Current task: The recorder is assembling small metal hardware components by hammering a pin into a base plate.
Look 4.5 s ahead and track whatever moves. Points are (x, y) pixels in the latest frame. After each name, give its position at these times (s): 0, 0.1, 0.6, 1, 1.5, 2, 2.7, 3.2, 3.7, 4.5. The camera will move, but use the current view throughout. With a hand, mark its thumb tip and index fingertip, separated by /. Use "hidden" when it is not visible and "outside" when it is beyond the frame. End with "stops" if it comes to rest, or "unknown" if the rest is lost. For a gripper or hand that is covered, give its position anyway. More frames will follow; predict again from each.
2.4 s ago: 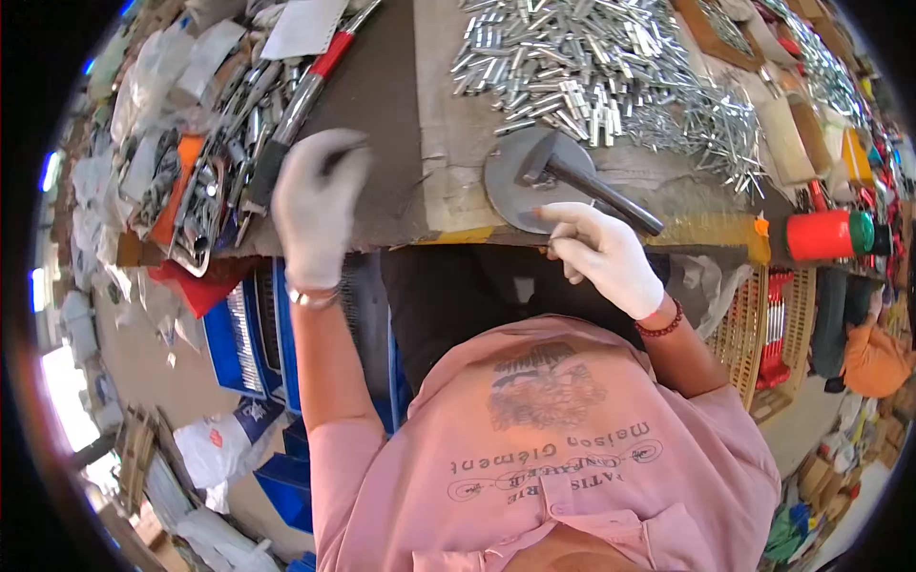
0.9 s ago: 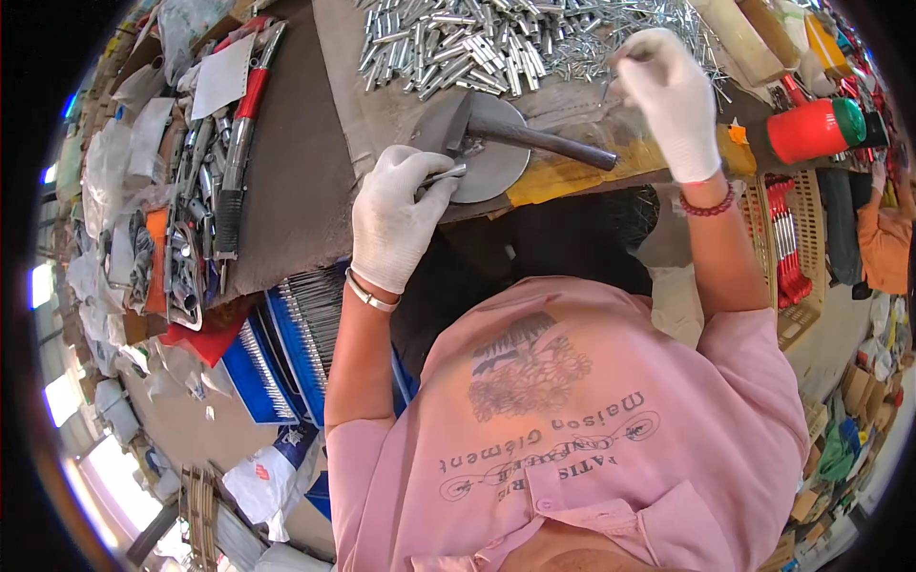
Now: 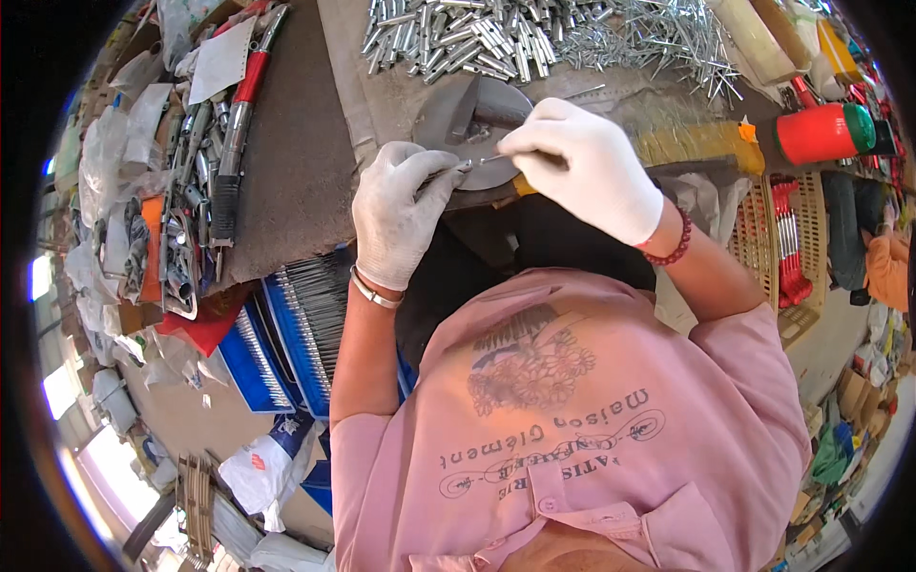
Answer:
hammer with dark handle: (507, 110) (507, 110) (507, 110) (507, 110) (507, 110) (507, 110) (507, 110) (525, 122) (487, 114) (509, 111)
thin metal rod: (494, 157) (491, 159) (487, 163) (480, 166) (503, 159) (501, 160) (503, 159) (505, 159) (498, 176) (488, 201)
left hand: (453, 175)/(451, 163) (451, 175)/(449, 163) (445, 179)/(445, 167) (445, 180)/(446, 168) (446, 185)/(446, 171) (449, 182)/(451, 171) (449, 179)/(448, 168) (451, 181)/(446, 171) (448, 186)/(451, 176) (450, 211)/(428, 167)
right hand: (527, 151)/(516, 147) (527, 156)/(520, 152) (524, 156)/(525, 158) (504, 157)/(504, 157) (615, 73)/(613, 70) (575, 67)/(576, 67) (482, 163)/(476, 159) (558, 145)/(538, 106) (531, 142)/(511, 119) (508, 230)/(505, 223)

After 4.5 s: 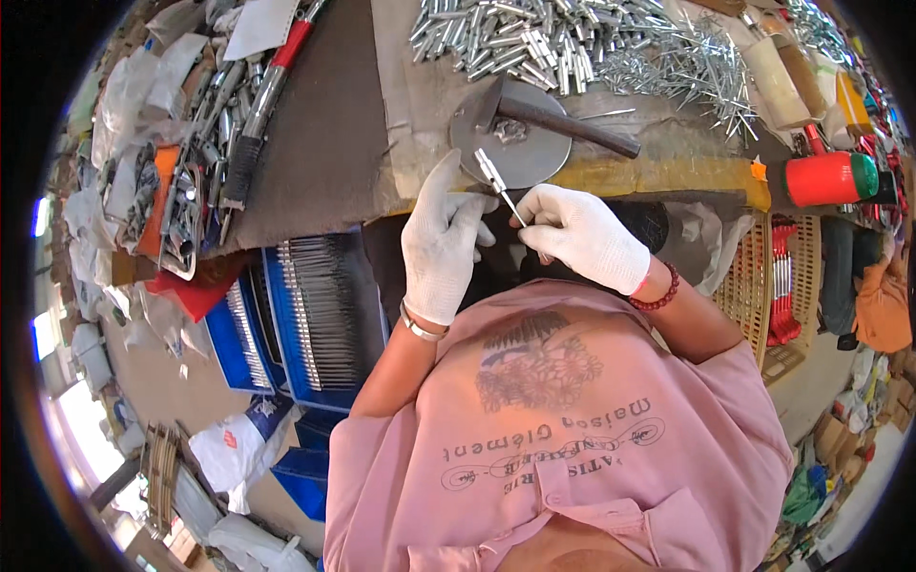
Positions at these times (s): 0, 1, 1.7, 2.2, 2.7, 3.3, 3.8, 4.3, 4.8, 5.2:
silver cylindrical metal socket: (490, 170) (311, 289) hidden hidden hidden hidden hidden hidden hidden hidden
thin metal rod: (511, 206) (333, 287) hidden hidden hidden hidden hidden hidden hidden hidden
silver cylindrical metal socket: hidden hidden hidden (480, 58) (436, 93) (495, 174) stops
left hand: (472, 210)/(456, 164) (324, 291)/(311, 292) (260, 204)/(254, 199) (465, 65)/(482, 53) (443, 108)/(443, 82) (476, 173)/(478, 164) (479, 181)/(481, 168) (477, 184)/(480, 172) stops
right hand: (528, 237)/(524, 229) (546, 187)/(520, 156) (515, 213)/(493, 196) (603, 186)/(591, 174) (616, 127)/(617, 122) (546, 173)/(553, 175) (552, 169)/(553, 169) (534, 167)/(537, 169) (624, 97)/(625, 99) (609, 100)/(614, 93)

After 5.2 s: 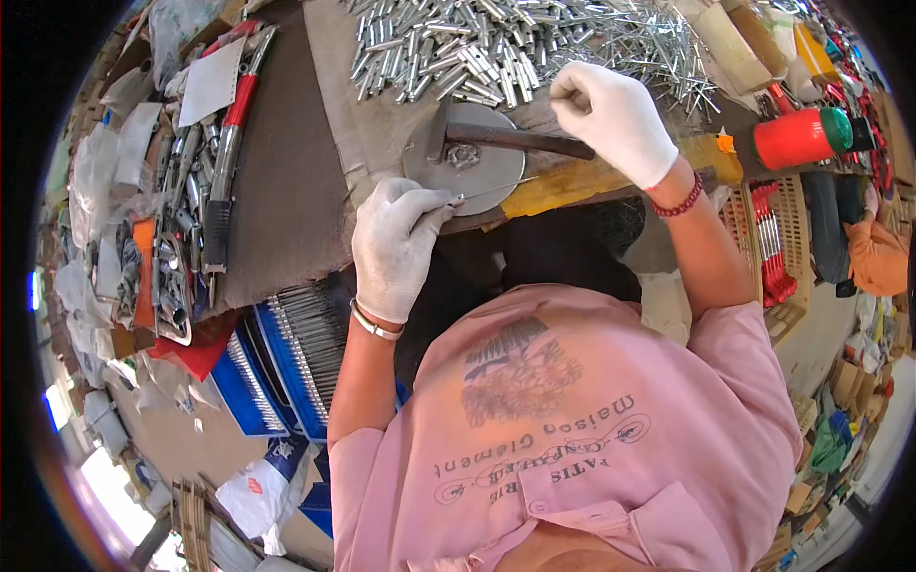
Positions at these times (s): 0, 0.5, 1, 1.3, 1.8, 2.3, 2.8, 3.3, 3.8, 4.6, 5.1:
hammer with dark handle: (504, 137) (504, 137) (504, 137) (504, 137) (508, 141) (498, 172) (493, 147) (506, 135) stops
silver cylindrical metal socket: (454, 200) (456, 197) (453, 198) (455, 197) (452, 197) (452, 193) (452, 199) (450, 194) (408, 210) (278, 318) hidden
thin metal rod: (499, 187) hidden hidden hidden (498, 185) (486, 182) (494, 185) (485, 228) (458, 264) hidden hidden
left hand: (446, 211)/(443, 201) (446, 211)/(444, 202) (448, 210)/(444, 201) (447, 210)/(445, 199) (441, 204)/(441, 197) (442, 205)/(441, 192) (439, 207)/(439, 196) (448, 236)/(429, 196) (427, 239)/(387, 206) (287, 315)/(274, 323) (306, 133)/(287, 108)
right hand: (560, 100)/(563, 91) (474, 177)/(427, 149) (470, 181)/(427, 159) (469, 184)/(426, 159) (539, 161)/(513, 127) (553, 193)/(512, 171) (529, 166)/(502, 139) (507, 253)/(498, 241) (486, 272)/(462, 236) (523, 183)/(491, 148) (503, 202)/(480, 178)

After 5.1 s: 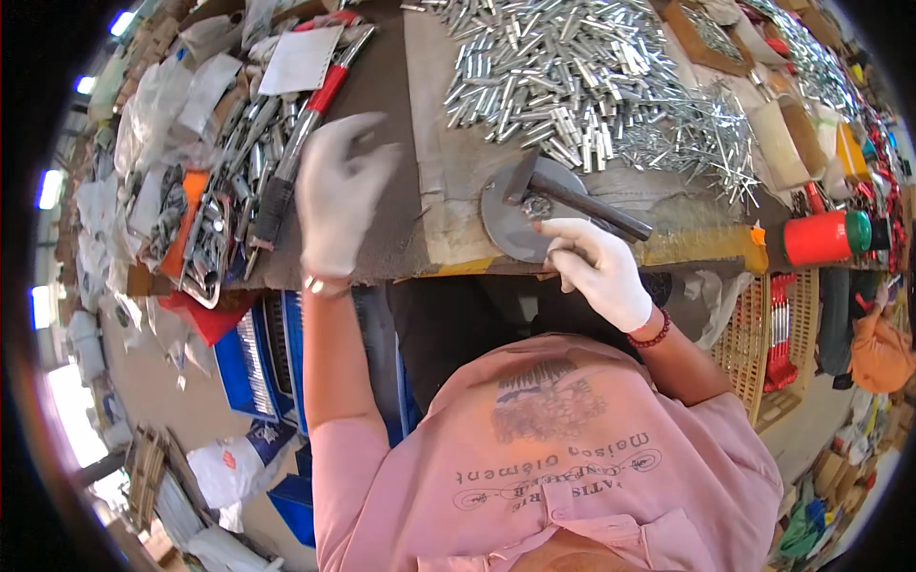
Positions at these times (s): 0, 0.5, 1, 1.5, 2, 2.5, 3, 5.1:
bunch of silver metal sockets: hidden hidden (483, 96) (467, 140) (415, 161) (433, 176) (465, 188) (465, 185)
left hand: (387, 149)/(372, 119) (485, 113)/(475, 84) (472, 103)/(467, 86) (445, 137)/(438, 123) (392, 168)/(375, 152) (410, 168)/(393, 157) (442, 176)/(431, 172) (426, 202)/(423, 187)
right hand: (555, 258)/(539, 232) (523, 263)/(508, 241) (512, 246)/(494, 225) (505, 242)/(484, 224) (472, 230)/(455, 218) (500, 240)/(489, 227) (520, 239)/(510, 224) (612, 265)/(606, 256)

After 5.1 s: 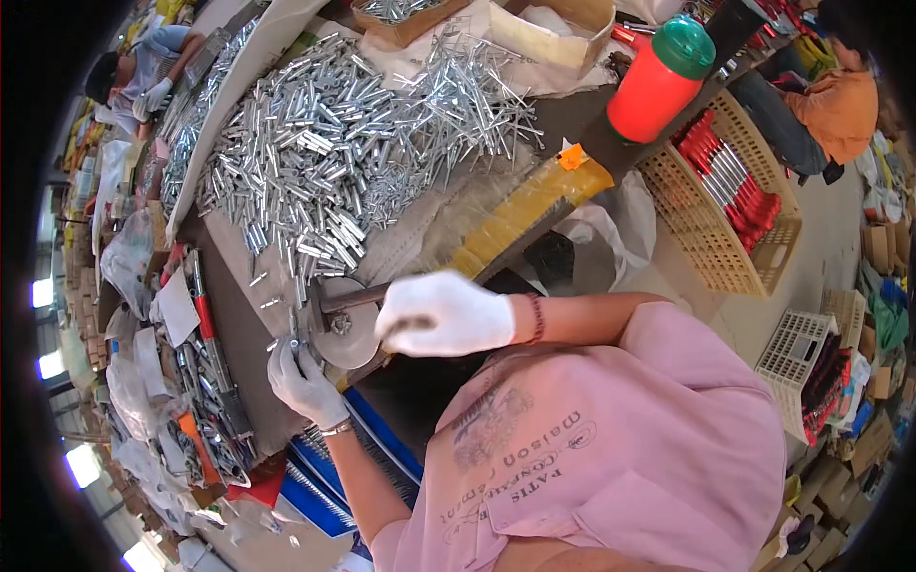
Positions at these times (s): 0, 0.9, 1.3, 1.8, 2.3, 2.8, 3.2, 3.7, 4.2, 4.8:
bunch of silver metal sockets: (293, 340) (298, 346) (295, 363) stops
silver cylindrical metal socket: hidden (296, 359) (299, 374) (351, 344) stops
thin metal rod: hidden hidden (387, 232) (373, 325) (372, 330) (374, 327) (376, 325) (376, 323) (375, 325) hidden
left hand: (299, 350)/(290, 342) (304, 354)/(293, 348) (301, 378)/(296, 359) (356, 354)/(347, 347) stops
right hand: (398, 339)/(392, 332) (427, 184)/(409, 173) (407, 237)/(389, 228) (393, 310)/(393, 310) (389, 318)/(388, 316) (376, 334)/(369, 334) (410, 201)/(408, 197) (404, 199)/(402, 195) (382, 259)/(372, 259) (360, 325)/(326, 322)

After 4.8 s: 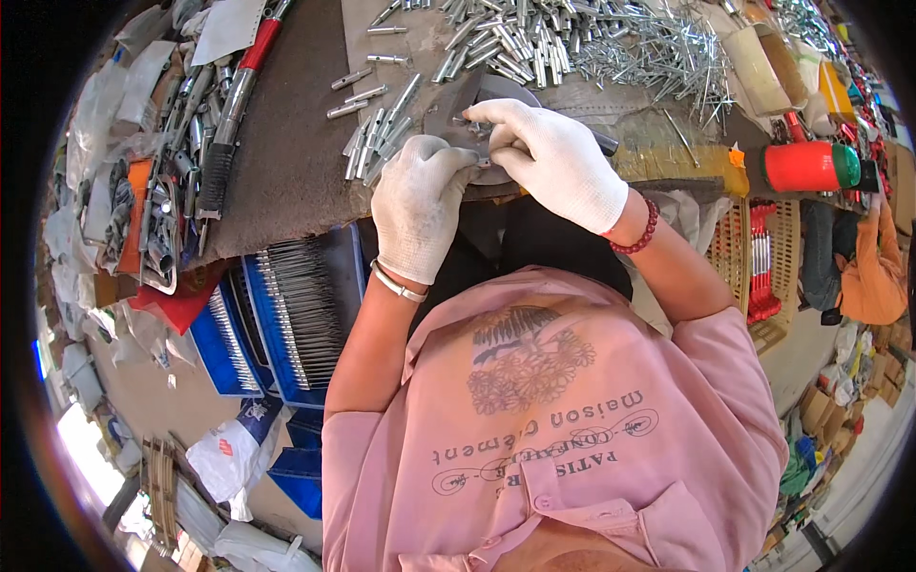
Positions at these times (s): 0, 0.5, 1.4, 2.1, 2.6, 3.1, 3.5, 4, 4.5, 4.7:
hammer with dark handle: (494, 96) (494, 96) (539, 142) (536, 107) stops
silver cylindrical metal socket: (479, 163) (476, 163) (481, 158) (480, 164) (477, 165) (366, 196) (283, 284) hidden hidden hidden
thin metal rod: hidden hidden (516, 156) (514, 158) (505, 207) (415, 251) (308, 279) hidden hidden hidden
left hand: (467, 167)/(468, 161) (468, 166)/(468, 157) (472, 167)/(470, 158) (476, 169)/(470, 159) (468, 203)/(444, 163) (387, 223)/(350, 195) (293, 276)/(278, 279) (257, 271)/(250, 279) (390, 175)/(388, 162) (395, 154)/(397, 141)
right hand: (504, 144)/(474, 113) (494, 164)/(468, 136) (594, 175)/(556, 140) (542, 164)/(546, 146) (519, 233)/(515, 223) (530, 183)/(506, 135) (544, 152)/(523, 119) (543, 164)/(520, 132) (531, 196)/(528, 188) (652, 134)/(655, 127)

